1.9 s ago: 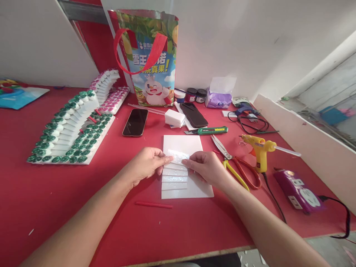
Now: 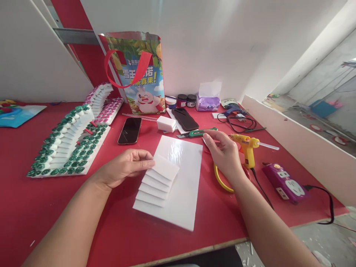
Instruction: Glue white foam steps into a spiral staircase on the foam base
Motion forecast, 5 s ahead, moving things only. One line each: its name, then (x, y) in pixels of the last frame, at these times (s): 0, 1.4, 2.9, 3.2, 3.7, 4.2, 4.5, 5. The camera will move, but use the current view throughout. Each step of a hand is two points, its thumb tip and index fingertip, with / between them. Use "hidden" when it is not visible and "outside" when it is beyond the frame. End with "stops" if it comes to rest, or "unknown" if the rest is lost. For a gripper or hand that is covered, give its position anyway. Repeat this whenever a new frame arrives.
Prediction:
white foam base with steps: (171, 180) (179, 164) (178, 170) stops
long red stick: (149, 207) (149, 207) (147, 190) (165, 155) (166, 155) (167, 155) stops
left hand: (158, 163)/(151, 167) (135, 137)/(140, 136) (142, 183)/(137, 191) (165, 154)/(162, 157) (167, 153)/(165, 157) (171, 154)/(169, 156) stops
right hand: (204, 134)/(203, 135) (193, 165)/(195, 164) (193, 175)/(192, 175) (183, 148)/(180, 152) (182, 148)/(180, 150) (182, 149)/(179, 152) (182, 149)/(179, 152) (178, 155)/(175, 153)

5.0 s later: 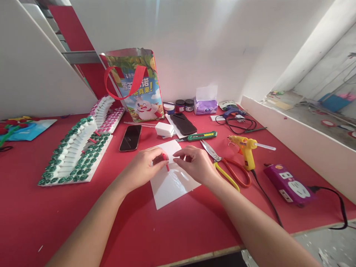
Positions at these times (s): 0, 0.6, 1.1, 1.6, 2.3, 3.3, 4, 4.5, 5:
long red stick: (165, 161) (165, 161) (163, 160) (162, 160) (175, 165) (187, 165) (202, 176) (210, 173) (205, 177)
yellow and red scissors: (226, 165) (226, 165) (226, 165) (226, 165) hidden (243, 205) (231, 206) (242, 189) (240, 187)
left hand: (168, 160)/(167, 162) (166, 164)/(166, 166) (168, 161)/(164, 163) (170, 162)/(167, 163) (180, 163)/(176, 169) (188, 165)/(186, 172) (206, 178)/(200, 186) (205, 178)/(201, 186) (202, 175)/(200, 186)

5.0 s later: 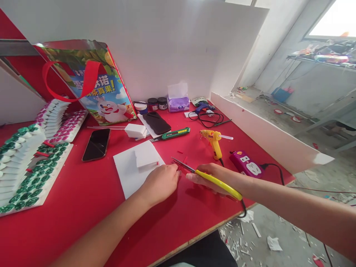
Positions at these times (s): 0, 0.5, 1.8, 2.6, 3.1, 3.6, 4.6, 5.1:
long red stick: (177, 172) (171, 178) (102, 183) stops
short red stick piece: hidden hidden (147, 167) (142, 168) (141, 168) stops
yellow and red scissors: (205, 176) (211, 176) (192, 164) stops
left hand: (176, 171)/(175, 181) (170, 177)/(161, 191) (141, 172)/(146, 169) (138, 170)/(144, 171) (138, 170)/(142, 173) (137, 170)/(142, 172) (138, 170)/(140, 175) (138, 170)/(140, 175)
right hand: (182, 179)/(203, 184) (194, 178)/(208, 183) (153, 169)/(151, 169) (145, 170)/(143, 172) (145, 171)/(144, 176) (145, 171)/(145, 178) (161, 151)/(156, 152) (161, 151)/(156, 153)

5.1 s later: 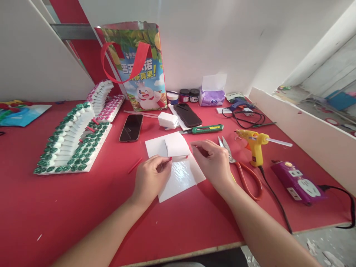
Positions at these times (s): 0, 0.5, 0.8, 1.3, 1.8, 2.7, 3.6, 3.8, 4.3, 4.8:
short red stick piece: (170, 159) (168, 161) (165, 151) (181, 150) (188, 156) (194, 165) (217, 169) (219, 167) (211, 170) (167, 162)
yellow and red scissors: (239, 168) (231, 169) (230, 170) (238, 174) (236, 190) (226, 196) (260, 199) (262, 193) (246, 182) (229, 170)
left hand: (169, 161)/(171, 166) (169, 163)/(168, 168) (170, 153)/(167, 155) (182, 151)/(181, 152) (188, 158)/(188, 157) (193, 167)/(192, 169) (224, 171)/(218, 175) (227, 168)/(222, 173) (217, 171)/(212, 173) (170, 164)/(167, 166)
right hand: (197, 147)/(190, 147) (222, 165)/(224, 160) (234, 178)/(233, 164) (239, 178)/(238, 173) (211, 206)/(220, 169) (201, 212)/(209, 173) (230, 202)/(235, 199) (233, 194)/(246, 198) (240, 180)/(242, 179) (228, 170)/(236, 171)

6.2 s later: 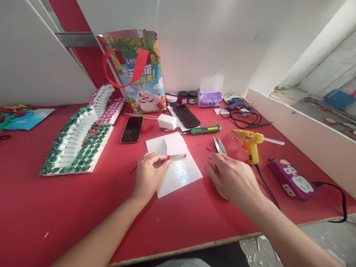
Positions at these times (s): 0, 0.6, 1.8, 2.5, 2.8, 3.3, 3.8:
short red stick piece: (169, 158) (169, 158) (191, 162) hidden hidden hidden hidden
yellow and red scissors: (224, 158) (224, 158) (241, 175) (222, 194) stops
left hand: (169, 160)/(169, 162) (169, 160)/(170, 162) (194, 165)/(192, 162) (191, 171)/(194, 174) (191, 172)/(194, 173) (191, 170)/(193, 173) (192, 170)/(192, 176)
right hand: (211, 162)/(212, 167) (186, 157)/(184, 155) (239, 179)/(238, 170) (209, 223)/(207, 174) (207, 223)/(206, 174) (207, 220)/(204, 173) (210, 211)/(206, 172)

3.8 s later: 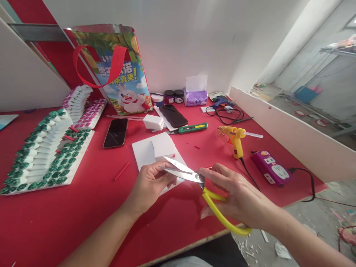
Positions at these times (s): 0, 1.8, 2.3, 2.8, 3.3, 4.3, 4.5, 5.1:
yellow and red scissors: (209, 191) (195, 159) stops
yellow hot glue gun: (235, 137) hidden (182, 174) (164, 166) stops
left hand: (179, 169)/(181, 176) (140, 148)/(135, 151) (144, 153)/(141, 156) stops

